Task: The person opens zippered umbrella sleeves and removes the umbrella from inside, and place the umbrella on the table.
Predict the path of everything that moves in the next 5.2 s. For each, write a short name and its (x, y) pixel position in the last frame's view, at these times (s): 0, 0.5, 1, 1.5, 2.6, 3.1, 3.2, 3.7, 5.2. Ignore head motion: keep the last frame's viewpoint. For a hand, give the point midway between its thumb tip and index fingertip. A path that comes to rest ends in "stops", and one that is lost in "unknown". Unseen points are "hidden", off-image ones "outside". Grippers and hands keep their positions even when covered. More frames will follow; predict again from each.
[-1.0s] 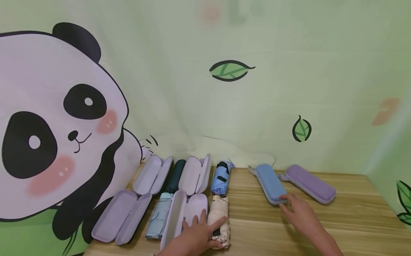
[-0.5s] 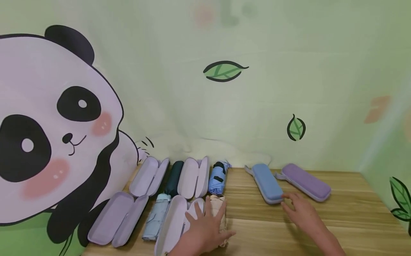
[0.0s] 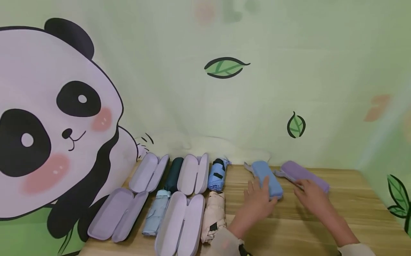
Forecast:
blue zippered umbrella case: (267, 180) (267, 179) (267, 187) (268, 195) (269, 200) (269, 201) (270, 201) (270, 201) (268, 203)
left hand: (265, 182) (274, 178) (268, 184) (265, 192) (271, 200) (273, 200) (273, 200) (272, 197) (270, 205)
right hand: (285, 182) (286, 179) (285, 181) (280, 182) (276, 187) (278, 187) (279, 187) (285, 188) (274, 198)

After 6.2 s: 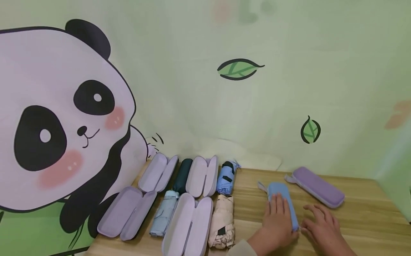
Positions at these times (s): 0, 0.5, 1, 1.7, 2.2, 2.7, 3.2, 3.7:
blue zippered umbrella case: (283, 207) (283, 207) (282, 222) (283, 214) (283, 215) (282, 214) (282, 214) (284, 211)
left hand: (284, 208) (284, 209) (286, 223) (284, 205) (282, 205) (280, 211) (284, 217) (285, 214)
right hand: (291, 222) (292, 222) (299, 215) (305, 217) (297, 225) (295, 217) (289, 206) (289, 217)

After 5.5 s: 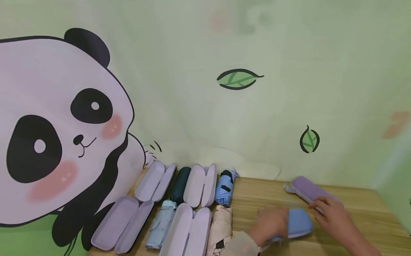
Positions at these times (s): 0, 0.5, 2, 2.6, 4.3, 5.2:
blue zippered umbrella case: hidden (286, 226) (271, 227) (269, 215) stops
black folded umbrella: hidden hidden (281, 221) (281, 221) (282, 215) (306, 212)
right hand: (299, 204) (296, 206) (288, 209) (282, 207) (267, 196) (292, 194)

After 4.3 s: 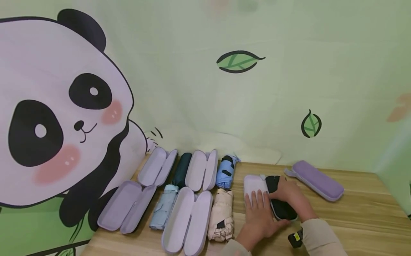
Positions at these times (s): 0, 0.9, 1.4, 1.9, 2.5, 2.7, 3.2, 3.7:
blue zippered umbrella case: (269, 198) (269, 198) (269, 198) (269, 198) (271, 196) (272, 193) (260, 183) (252, 174)
black folded umbrella: (281, 198) (305, 195) (303, 202) (304, 202) (306, 203) (307, 202) (291, 193) (281, 183)
left hand: (270, 199) (270, 199) (270, 199) (269, 199) (297, 201) (307, 204) (289, 196) (278, 184)
right hand: (268, 182) (292, 179) (292, 186) unknown

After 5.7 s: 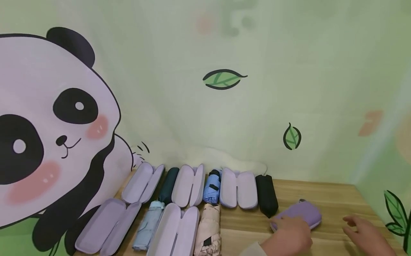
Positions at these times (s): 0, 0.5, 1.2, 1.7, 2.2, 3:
purple zippered umbrella case: (296, 218) (291, 226) (272, 237) (272, 239) (272, 238) (275, 230)
left hand: (295, 227) (281, 223) (270, 233) (277, 233) (277, 232) (282, 222)
right hand: (328, 218) (304, 214) (281, 218) (281, 222) (286, 224) (293, 235)

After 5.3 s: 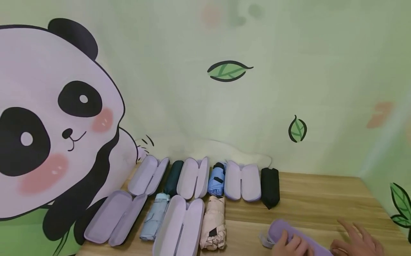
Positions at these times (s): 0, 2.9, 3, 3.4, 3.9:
purple zippered umbrella case: (301, 244) hidden hidden (267, 226) (268, 227)
right hand: (316, 237) (316, 218) (316, 217) (306, 217) (290, 217)

